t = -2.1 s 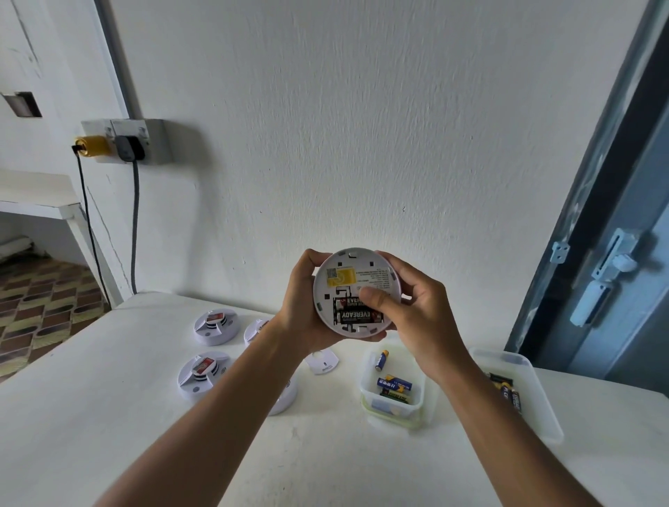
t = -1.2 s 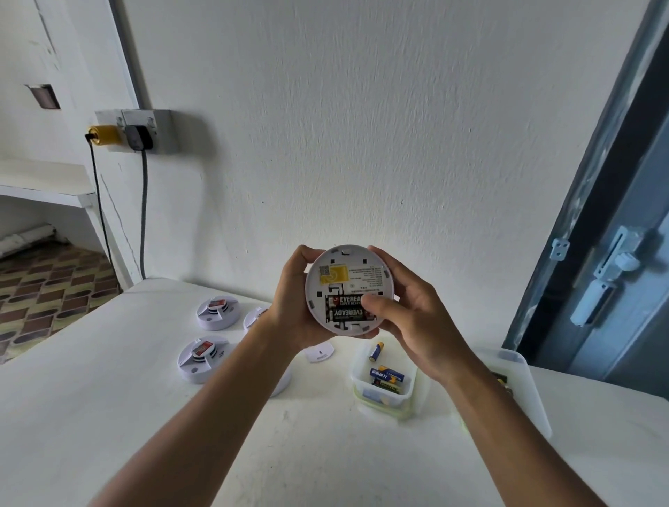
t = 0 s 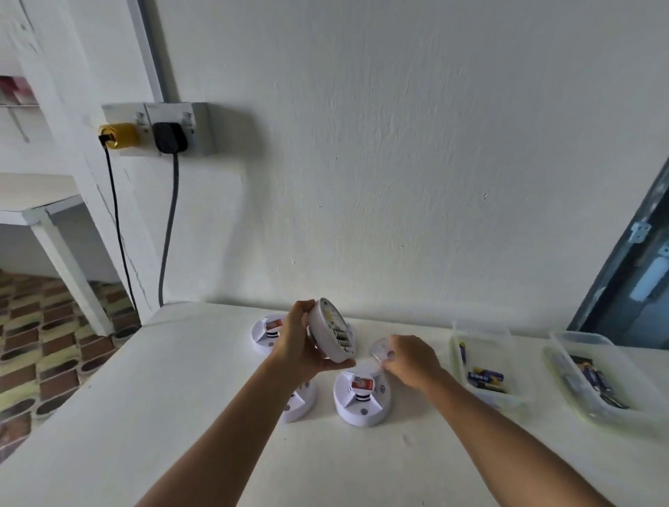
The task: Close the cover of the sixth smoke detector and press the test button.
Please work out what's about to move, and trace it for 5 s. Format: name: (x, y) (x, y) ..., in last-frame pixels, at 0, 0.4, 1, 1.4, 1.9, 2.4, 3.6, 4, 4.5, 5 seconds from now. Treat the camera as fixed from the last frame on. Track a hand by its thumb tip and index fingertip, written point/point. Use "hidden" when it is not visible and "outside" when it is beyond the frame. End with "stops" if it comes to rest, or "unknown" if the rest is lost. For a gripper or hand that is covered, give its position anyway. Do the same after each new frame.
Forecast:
white round smoke detector: (330, 330) (328, 326) (300, 304) (296, 281) (290, 263) (281, 248) (324, 466) stops
white smoke detector back cover: (382, 350) (336, 315) (313, 290) (305, 275) (300, 263) (291, 249) hidden hidden hidden hidden
left hand: (320, 305)/(337, 317) (319, 302)/(343, 307) (291, 281)/(319, 284) (275, 260)/(307, 238) (286, 242)/(304, 215) (245, 210)/(288, 199) (292, 453)/(293, 414) (290, 469)/(298, 440) stops
right hand: (384, 360)/(389, 347) (330, 318)/(339, 297) (299, 308)/(314, 286) (292, 291)/(310, 239) (300, 270)/(309, 245) (273, 264)/(294, 230) (336, 481)/(324, 418) outside/(330, 421) stops

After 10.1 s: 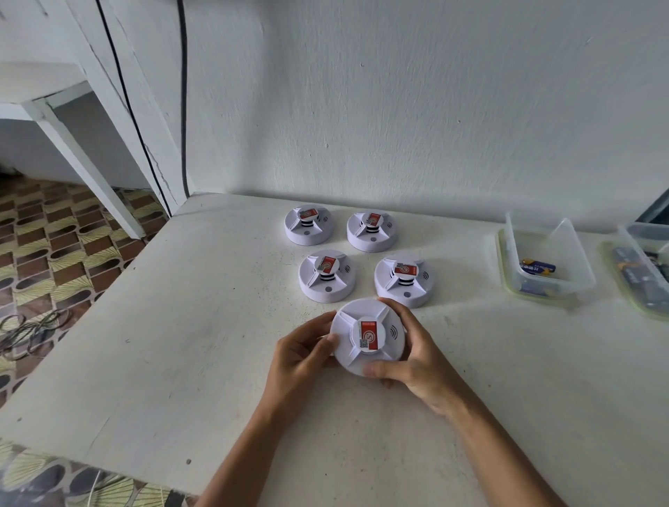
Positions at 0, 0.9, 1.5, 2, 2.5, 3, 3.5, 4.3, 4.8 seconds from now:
right hand: (362, 373)/(370, 304) (360, 373)/(368, 305) (360, 372)/(369, 305) (361, 371)/(369, 304) (361, 374)/(369, 305) (362, 373)/(368, 305) (425, 305)/(373, 298) (427, 301)/(373, 298) (421, 303)/(374, 297)

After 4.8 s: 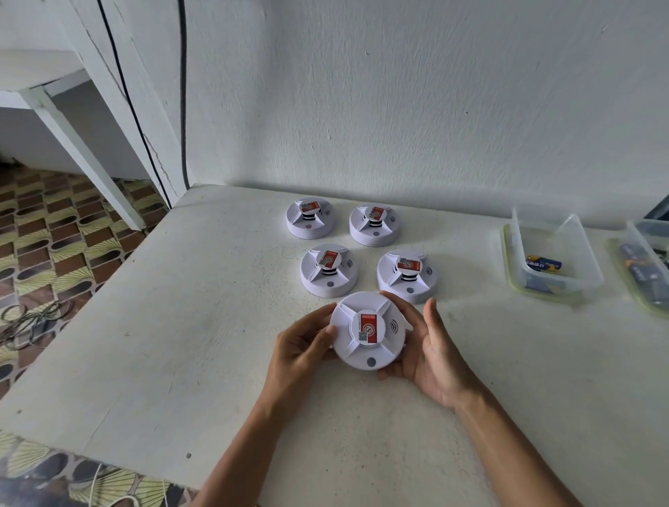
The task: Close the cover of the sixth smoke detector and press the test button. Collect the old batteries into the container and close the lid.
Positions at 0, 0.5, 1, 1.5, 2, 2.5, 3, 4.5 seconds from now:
white round smoke detector: (368, 330) (367, 329) (366, 331) (363, 331) (361, 328) (362, 330) (365, 330) (437, 229)
left hand: (334, 326)/(340, 306) (332, 325)/(339, 307) (322, 317)/(343, 309) (321, 318)/(338, 311) (320, 316)/(338, 307) (321, 320)/(338, 308) (328, 323)/(342, 305) (388, 229)/(390, 221)
right hand: (425, 300)/(376, 293) (418, 300)/(374, 294) (414, 296)/(368, 295) (408, 298)/(365, 297) (400, 296)/(364, 294) (395, 303)/(364, 298) (398, 306)/(369, 297) (423, 248)/(438, 226)

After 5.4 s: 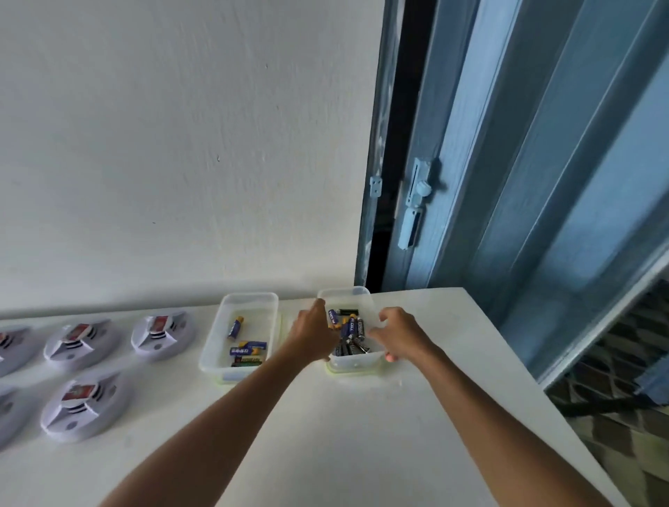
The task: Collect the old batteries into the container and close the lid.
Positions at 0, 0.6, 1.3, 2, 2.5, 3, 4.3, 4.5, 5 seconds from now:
clear plastic container full of batteries: (350, 329) (430, 303) (365, 327) (350, 331) (352, 332) (349, 330) (354, 333) (354, 332) (343, 347)
clear lid with green rim: (352, 344) (345, 331) (319, 273) (349, 314) (350, 316) (346, 315) (353, 318) (353, 317) (340, 333)
left hand: (331, 333)/(326, 308) (399, 340)/(371, 329) (292, 263)/(297, 269) (321, 329)/(304, 321) (352, 354)/(347, 314) (344, 364)/(349, 331) (343, 350)/(323, 312) (334, 358)/(343, 331) (347, 360)/(325, 316)
right hand: (373, 330)/(377, 325) (467, 315)/(474, 316) (396, 334)/(400, 341) (372, 313)/(383, 306) (355, 349)/(353, 302) (350, 326)/(346, 305) (367, 344)/(380, 321) (385, 296)/(395, 280) (377, 321)/(386, 310)

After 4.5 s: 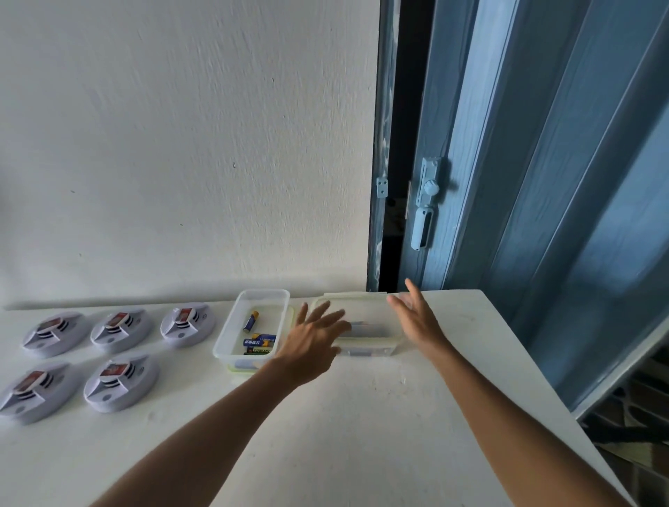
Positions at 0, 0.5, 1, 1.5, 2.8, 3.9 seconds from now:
clear plastic container full of batteries: (358, 329) (344, 343) (336, 338) (340, 341) (350, 332) (347, 327)
clear lid with green rim: (358, 316) (342, 330) (335, 326) (340, 329) (348, 320) (346, 315)
left hand: (337, 353)/(347, 329) (345, 355)/(329, 313) (337, 383)/(334, 319) (326, 369)/(347, 330) (335, 340)/(337, 308) (331, 336)/(323, 319)
right hand: (388, 295)/(402, 280) (375, 318)/(389, 309) (342, 388)/(338, 324) (337, 318)/(340, 307) (338, 340)/(369, 311) (354, 311)/(363, 301)

